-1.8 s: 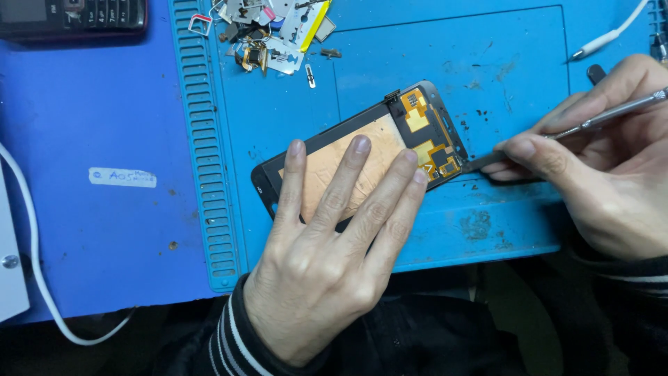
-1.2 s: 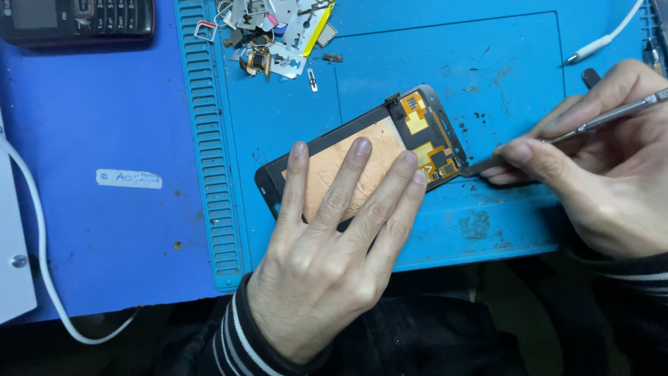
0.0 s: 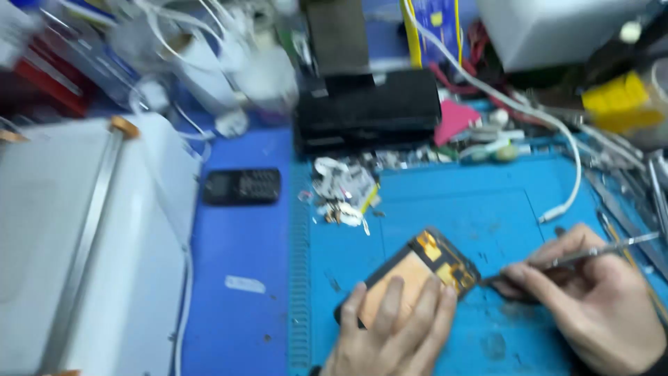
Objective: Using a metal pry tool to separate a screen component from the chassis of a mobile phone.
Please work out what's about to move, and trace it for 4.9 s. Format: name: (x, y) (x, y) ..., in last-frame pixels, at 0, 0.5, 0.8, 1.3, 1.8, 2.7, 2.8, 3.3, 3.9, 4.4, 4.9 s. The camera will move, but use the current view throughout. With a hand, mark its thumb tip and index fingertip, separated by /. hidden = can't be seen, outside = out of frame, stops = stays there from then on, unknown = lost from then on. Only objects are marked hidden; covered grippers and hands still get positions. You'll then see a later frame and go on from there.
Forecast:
phone screen panel with copper backing: (407, 289) (406, 259) (411, 249) (421, 257) (415, 250) (412, 263) stops
metal pry tool: (572, 258) (563, 216) (578, 209) (590, 219) (607, 198) (575, 227) (572, 228) (566, 238) (568, 239) stops
left hand: (433, 316)/(452, 291) (425, 281)/(443, 275) (430, 272)/(447, 273) (435, 289)/(457, 282) (435, 291)/(454, 269) (433, 302)/(448, 284) (436, 302)/(447, 284) (431, 303)/(441, 290) stops
right hand: (522, 278)/(537, 272) (513, 237)/(529, 228) (525, 226)/(543, 219) (531, 242)/(547, 234) (529, 221)/(566, 208) (520, 241)/(557, 221) (526, 240)/(561, 215) (521, 243)/(555, 222) (523, 245)/(559, 224) (529, 248)/(560, 228) (533, 246)/(559, 222)

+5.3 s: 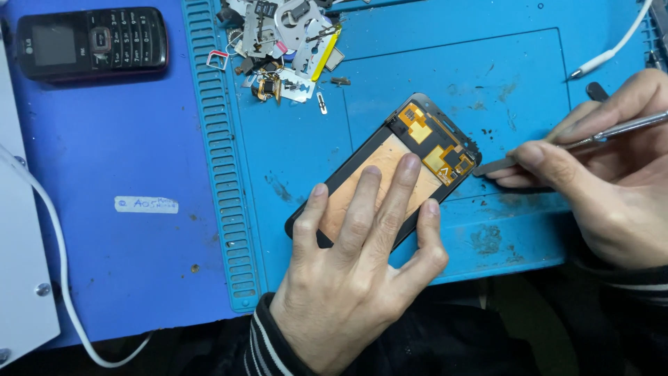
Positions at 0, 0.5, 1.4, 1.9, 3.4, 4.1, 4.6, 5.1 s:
phone screen panel with copper backing: (383, 181) (383, 181) (385, 181) (382, 178) (379, 182) (392, 153) (371, 111) (392, 162)
metal pry tool: (592, 139) (588, 143) (581, 148) (582, 138) (561, 144) (590, 110) (666, 17) (618, 122)
left hand: (410, 230)/(426, 213) (408, 232)/(426, 214) (412, 236)/(427, 213) (404, 233)/(424, 209) (401, 202)/(407, 178) (419, 183)/(434, 173) (378, 193)/(423, 123) (402, 220)/(414, 197)
right hand: (539, 149)/(586, 117) (525, 159)/(575, 132) (517, 165)/(561, 145) (510, 160)/(559, 146) (496, 168)/(520, 161) (515, 135)/(546, 128) (536, 65)/(611, 30) (550, 126)/(614, 110)

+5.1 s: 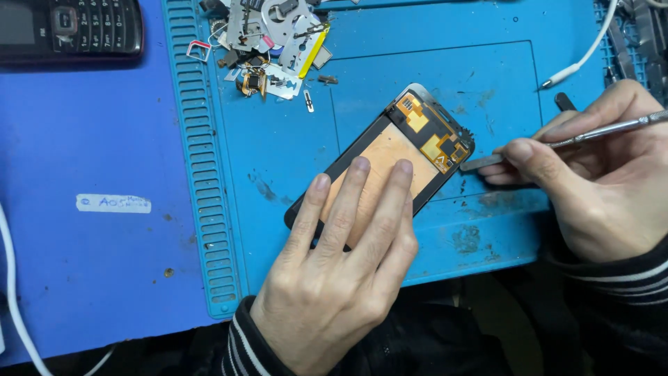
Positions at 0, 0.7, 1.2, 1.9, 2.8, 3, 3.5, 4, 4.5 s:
phone screen panel with copper backing: (379, 172) (381, 193) (382, 196) stops
metal pry tool: (577, 139) (560, 165) (562, 165) (555, 170) stops
left hand: (390, 228)/(401, 204) (387, 243)/(402, 222) (388, 246)/(403, 225) (389, 247)/(404, 226) (389, 250)/(402, 228) stops
right hand: (520, 145)/(573, 129) (503, 176)/(549, 156) (508, 172)/(553, 156) (501, 182)/(541, 164) (500, 184)/(545, 166) (505, 179)/(548, 162) (499, 187)/(538, 169) (500, 186)/(540, 170) (501, 184)/(544, 166)

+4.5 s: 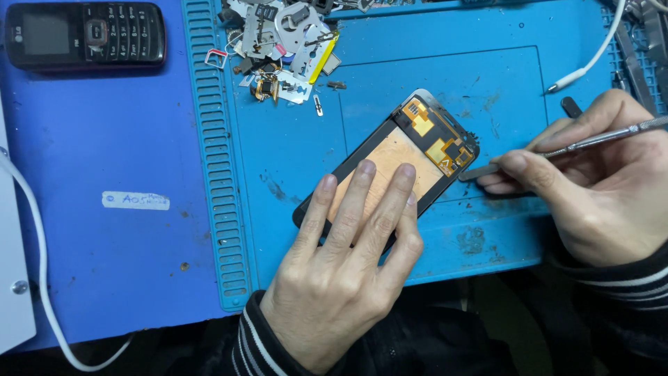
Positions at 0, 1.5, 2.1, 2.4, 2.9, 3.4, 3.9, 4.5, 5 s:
metal pry tool: (572, 147) (559, 156) (571, 149) (560, 157) (562, 154) (562, 153) (554, 162) (554, 162) (563, 153)
right hand: (512, 159)/(561, 141) (497, 178)/(541, 157) (514, 156)/(561, 142) (501, 170)/(545, 155) (501, 167)/(549, 147) (501, 165)/(546, 151) (493, 178)/(534, 162) (498, 176)/(544, 160) (506, 162)/(554, 147)

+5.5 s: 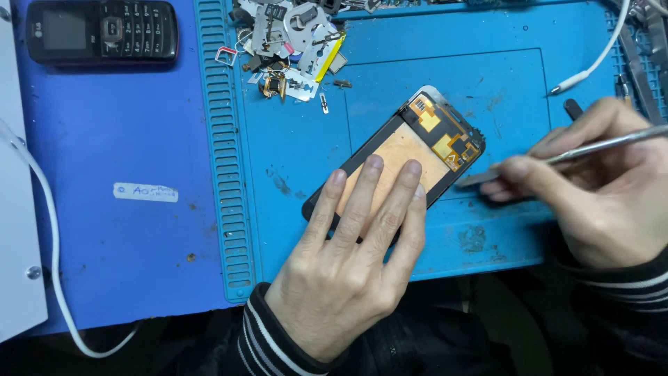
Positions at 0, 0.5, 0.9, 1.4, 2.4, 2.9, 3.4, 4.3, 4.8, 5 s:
metal pry tool: (572, 155) (583, 150) (576, 150) (578, 150) (576, 152) (575, 149) (565, 158) (573, 151) (557, 164) (561, 161)
left hand: (395, 227)/(418, 196) (402, 228)/(426, 176) (397, 230)/(401, 224) stops
right hand: (514, 163)/(553, 149) (527, 157)/(568, 137) (518, 155)/(562, 143) (522, 154)/(565, 140) (518, 162)/(560, 150) (515, 158)/(557, 144) (502, 170)/(544, 160) (512, 161)/(553, 153) (497, 180)/(538, 170) (499, 174)/(544, 163)

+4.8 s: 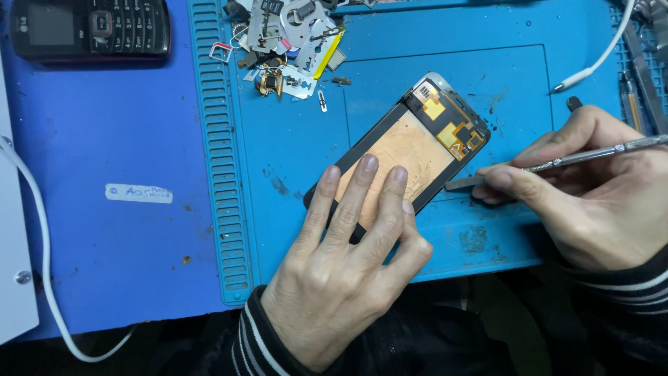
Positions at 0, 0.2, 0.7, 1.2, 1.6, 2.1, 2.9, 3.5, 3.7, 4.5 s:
metal pry tool: (561, 162) (564, 159) (576, 151) (575, 152) (562, 164) (568, 157) (564, 160) (554, 169) (565, 157) (555, 173)
right hand: (498, 178)/(541, 168) (501, 172)/(547, 162) (513, 161)/(558, 152) (515, 160)/(558, 148) (498, 177)/(541, 166) (504, 169)/(548, 158) (510, 169)/(549, 156) (496, 184)/(533, 167) (508, 169)/(548, 153) (494, 184)/(534, 176)

